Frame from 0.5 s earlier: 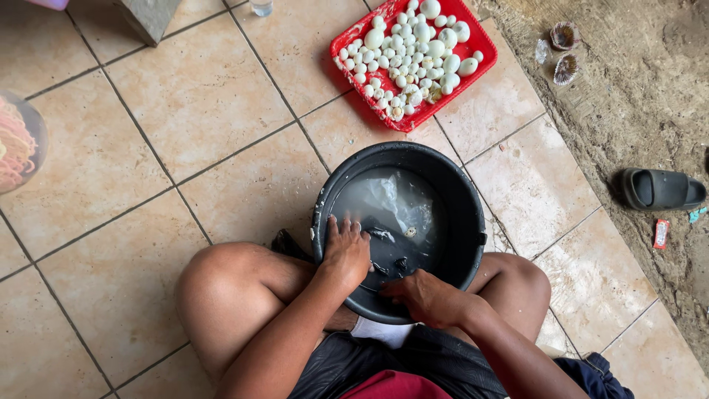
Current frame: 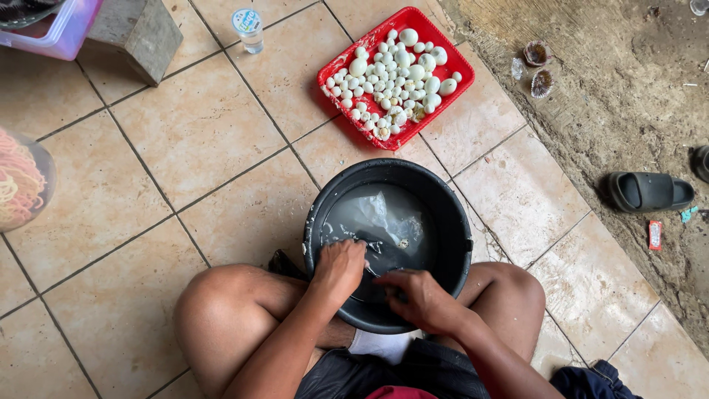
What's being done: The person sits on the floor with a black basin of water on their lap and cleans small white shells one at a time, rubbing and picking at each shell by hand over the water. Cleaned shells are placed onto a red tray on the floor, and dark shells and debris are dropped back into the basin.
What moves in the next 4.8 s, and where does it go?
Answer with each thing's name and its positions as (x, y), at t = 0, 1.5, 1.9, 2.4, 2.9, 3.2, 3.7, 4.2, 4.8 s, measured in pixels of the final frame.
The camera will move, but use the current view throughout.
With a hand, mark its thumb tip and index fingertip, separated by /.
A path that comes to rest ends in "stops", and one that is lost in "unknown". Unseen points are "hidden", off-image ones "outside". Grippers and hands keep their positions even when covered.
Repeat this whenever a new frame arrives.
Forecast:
small speckled quail egg: (403, 243) (394, 253) (393, 252) (393, 254) (392, 256) (392, 254) (387, 250) (393, 256) (395, 257)
left hand: (369, 261)/(361, 252) (403, 257)/(403, 246) (399, 258)/(401, 245) (398, 260)/(405, 249) (395, 257)/(403, 242) (401, 261)/(406, 242) (388, 255)/(396, 241) (396, 262)/(401, 248) (394, 259)/(406, 245)
right hand: (393, 300)/(379, 282) (408, 259)/(413, 255) (407, 260)/(411, 255) (406, 261)/(411, 255) (414, 255)/(418, 248) (403, 262)/(409, 253) (417, 248)/(422, 245) (412, 255)/(416, 256) (414, 256)/(410, 257)

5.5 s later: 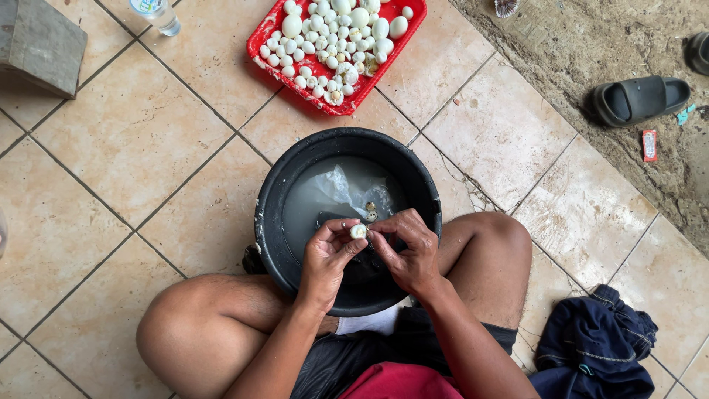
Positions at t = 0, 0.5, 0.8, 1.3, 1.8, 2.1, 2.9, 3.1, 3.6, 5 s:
small speckled quail egg: (358, 232) (363, 227) (354, 228) (357, 231) (362, 232) (359, 229) (343, 230) (350, 231) (360, 237) (363, 242)
left hand: (365, 242)/(359, 223) (360, 234)/(368, 213) (358, 234)/(364, 212) (363, 239)/(369, 220) (362, 238)/(369, 213) (354, 235)/(364, 217) (345, 232)/(341, 225) (350, 238)/(347, 226) (360, 243)/(354, 215) (358, 235)/(369, 224)
right hand: (369, 232)/(372, 227) (375, 234)/(376, 233) (382, 219)/(384, 218) (368, 235)/(371, 227) (375, 227)/(374, 229) (386, 214)/(385, 215) (351, 250)/(357, 231) (359, 242)/(364, 229) (385, 224)/(387, 221) (376, 240)/(379, 236)

